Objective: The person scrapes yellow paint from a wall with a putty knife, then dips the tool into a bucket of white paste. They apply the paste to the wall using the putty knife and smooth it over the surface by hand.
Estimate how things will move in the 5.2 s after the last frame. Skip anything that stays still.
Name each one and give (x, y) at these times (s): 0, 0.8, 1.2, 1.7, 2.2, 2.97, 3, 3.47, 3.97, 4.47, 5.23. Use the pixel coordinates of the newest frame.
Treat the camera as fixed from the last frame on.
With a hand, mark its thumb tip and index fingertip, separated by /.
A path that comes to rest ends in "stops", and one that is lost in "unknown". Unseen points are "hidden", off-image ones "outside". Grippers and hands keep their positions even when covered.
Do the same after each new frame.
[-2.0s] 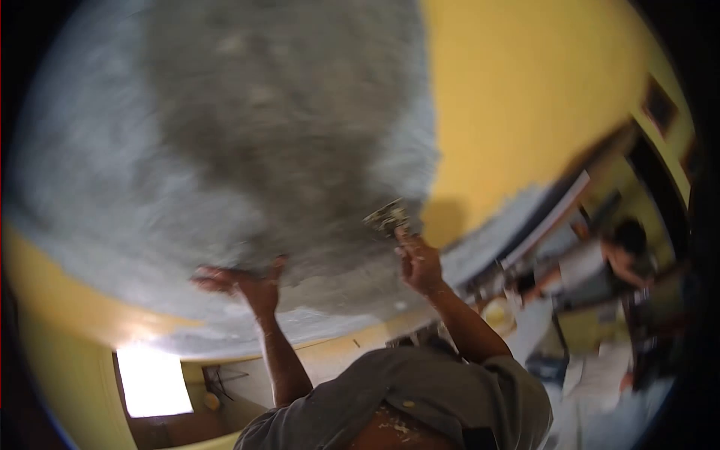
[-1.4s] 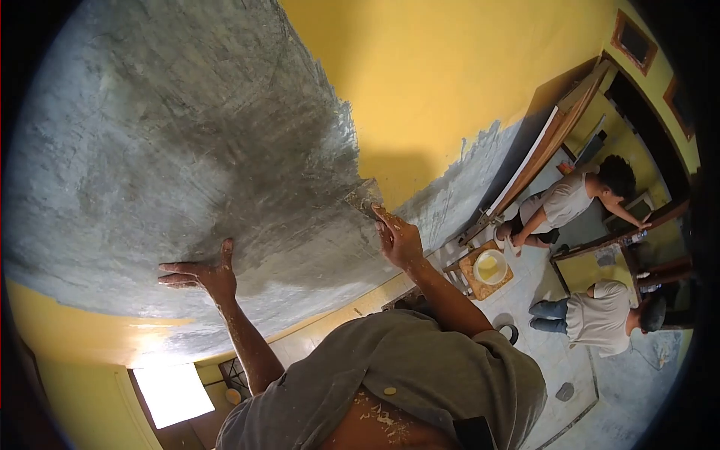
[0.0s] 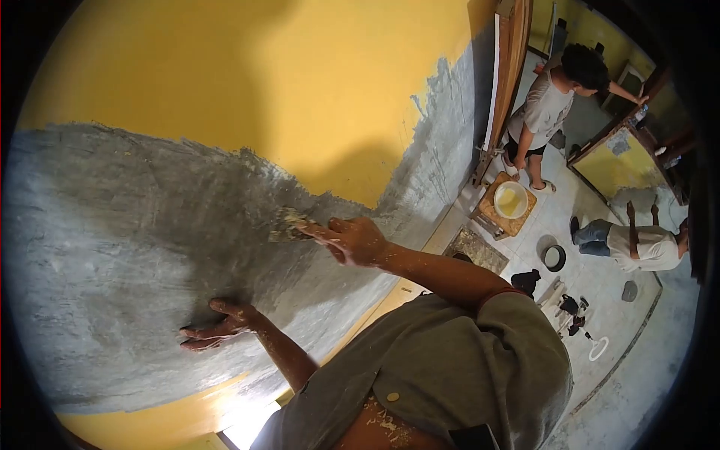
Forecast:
metal putty knife: (297, 227) (469, 214) (480, 213) (492, 212) (503, 211) (509, 206) (510, 206) (512, 203) (513, 203) (488, 202) (401, 200)
left hand: (210, 298)/(180, 328) (185, 310)/(156, 341) (110, 227)/(67, 260) (164, 215)/(112, 247) (188, 219)/(138, 245) (479, 147)/(472, 141) (466, 148)/(459, 142) (354, 198)/(345, 196) (357, 211)/(350, 212) (366, 226)/(345, 234) (361, 229)/(344, 234)
right hand: (324, 242)/(300, 221) (470, 231)/(474, 215) (486, 212)/(488, 196) (494, 212)/(494, 197) (507, 224)/(510, 210) (502, 189)/(506, 190) (502, 191)/(506, 192) (513, 210)/(516, 207) (505, 207)/(506, 206) (517, 195)/(516, 194) (407, 206)/(399, 197)

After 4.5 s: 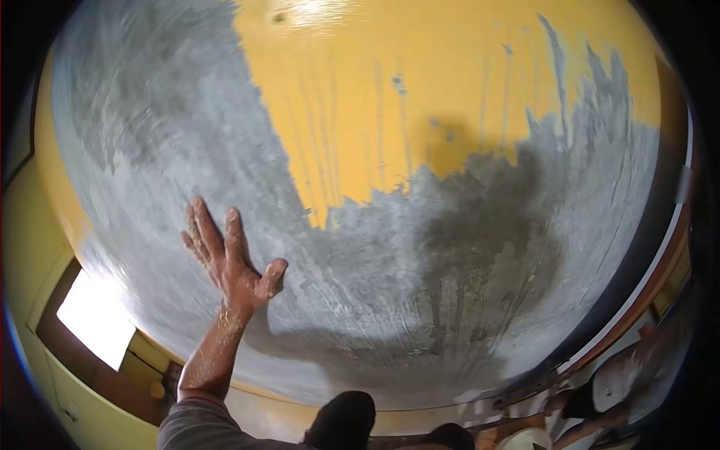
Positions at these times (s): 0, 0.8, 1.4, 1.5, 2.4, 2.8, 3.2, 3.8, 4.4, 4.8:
metal putty knife: (501, 438) (388, 296) (376, 301) (377, 303) (325, 289) (318, 273) (315, 273) (313, 266) (307, 262) (309, 277)
left hand: (285, 257)/(232, 204) (280, 256)/(237, 210) (285, 265)/(255, 232) (299, 300)/(283, 269) (307, 311)/(312, 306) (304, 305)/(306, 302) (302, 307)/(304, 306) (297, 300)/(296, 299) (298, 294)/(296, 293) (304, 299)/(303, 299)
right hand: outside (387, 318)/(390, 285) (377, 324)/(371, 292) (377, 330)/(374, 298) (337, 336)/(328, 292) (332, 329)/(319, 283) (327, 328)/(314, 282) (318, 322)/(310, 281) stops

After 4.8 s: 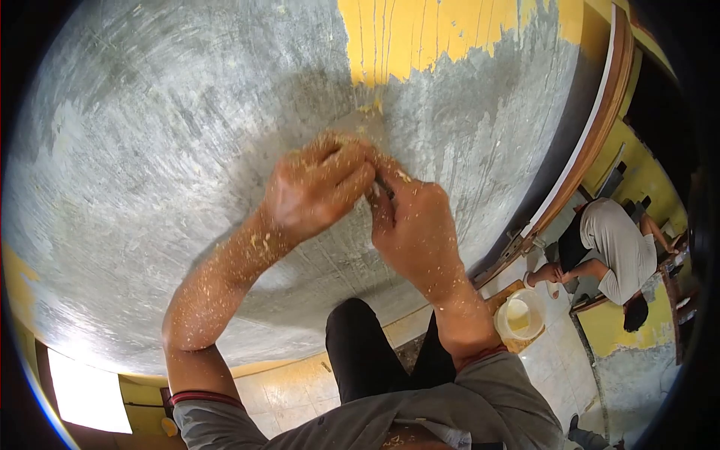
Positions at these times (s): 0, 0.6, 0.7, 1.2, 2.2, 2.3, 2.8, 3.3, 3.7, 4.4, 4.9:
metal putty knife: (362, 135) (361, 112) (361, 133) (359, 92) (375, 100) (378, 101) (373, 97) (370, 59) (366, 80) (360, 64) (372, 93)
left hand: (353, 167)/(363, 159) (351, 151)/(357, 143) (349, 162)/(357, 157) (354, 143)/(363, 127) (366, 140)/(369, 130) (371, 140)/(372, 132) (365, 124)/(372, 108) (353, 100)/(365, 83) (347, 115)/(361, 96) (345, 113)/(356, 100) (363, 114)/(372, 110)
right hand: (382, 180)/(366, 141) (380, 167)/(363, 125) (379, 177)/(362, 137) (378, 161)/(362, 117) (389, 163)/(378, 120) (391, 163)/(377, 119) (383, 154)/(376, 114) (382, 121)/(371, 88) (377, 136)/(371, 106) (370, 137)/(364, 99) (385, 147)/(382, 120)

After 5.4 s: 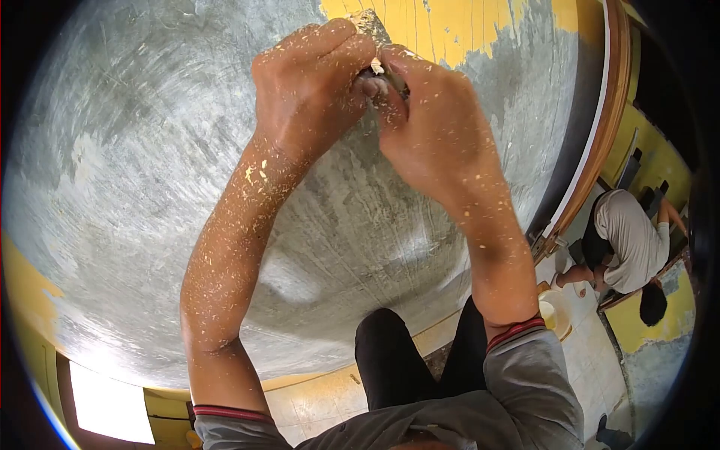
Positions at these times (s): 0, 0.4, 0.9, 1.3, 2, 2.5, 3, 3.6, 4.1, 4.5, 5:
metal putty knife: (370, 43) (377, 67) (374, 64) (368, 49) (366, 45) (381, 101) (410, 182) (426, 131) (428, 103) (422, 110) (434, 109)
left hand: (363, 84)/(379, 67) (371, 110)/(379, 95) (365, 89)/(381, 76) (363, 96)/(366, 75) (363, 80)/(369, 63) (382, 121)/(390, 113) (296, 230)/(282, 208) (288, 314)/(219, 317) stops
right hand: (391, 105)/(381, 78) (402, 127)/(391, 106) (394, 114)/(382, 91) (393, 107)/(383, 86) (395, 106)/(381, 81) (405, 141)/(394, 123) (425, 208)/(415, 178) (436, 153)/(431, 123) (435, 136)/(436, 110) (438, 147)/(431, 113) (444, 138)/(443, 110)

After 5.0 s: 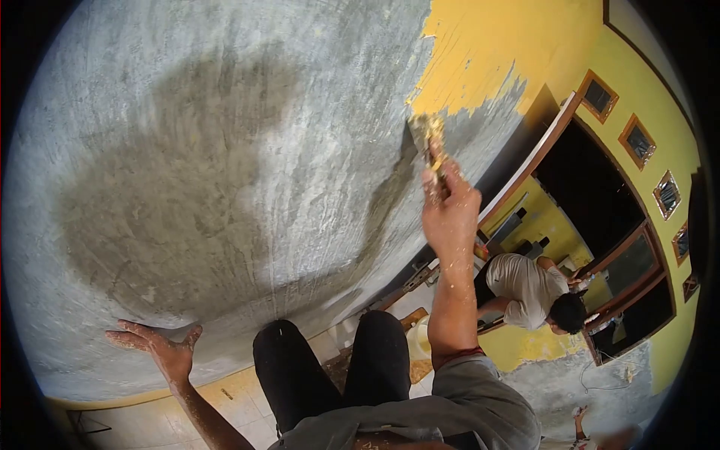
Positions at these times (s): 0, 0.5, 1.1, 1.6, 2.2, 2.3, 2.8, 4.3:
metal putty knife: (431, 143) (433, 147) (439, 133) (443, 128) (434, 144) (441, 119) (441, 106) (417, 122)
right hand: (431, 169)/(437, 147) (435, 176)/(441, 158) (437, 167)/(443, 143) (447, 161)/(452, 133) (440, 174)/(443, 149) (444, 160)/(446, 133) (442, 156)/(445, 129) (417, 175)/(422, 138)

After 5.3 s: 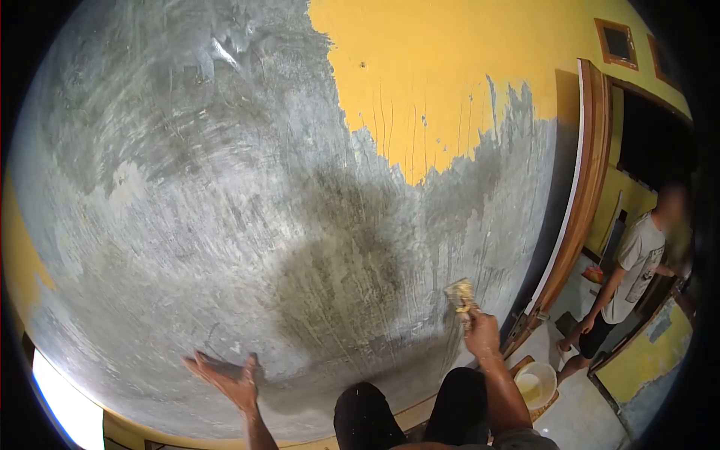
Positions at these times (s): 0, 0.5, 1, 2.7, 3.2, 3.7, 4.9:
metal putty knife: (462, 300) (537, 352) (538, 373) (538, 400) hidden hidden (434, 197)
left hand: (254, 356)/(192, 348) (321, 108)/(287, 36) (362, 264)/(345, 215) (334, 309)/(302, 278) unknown
right hand: (470, 318)/(467, 307) (533, 364)/(538, 352) (534, 382)/(538, 371) (537, 401)/(536, 405) unknown

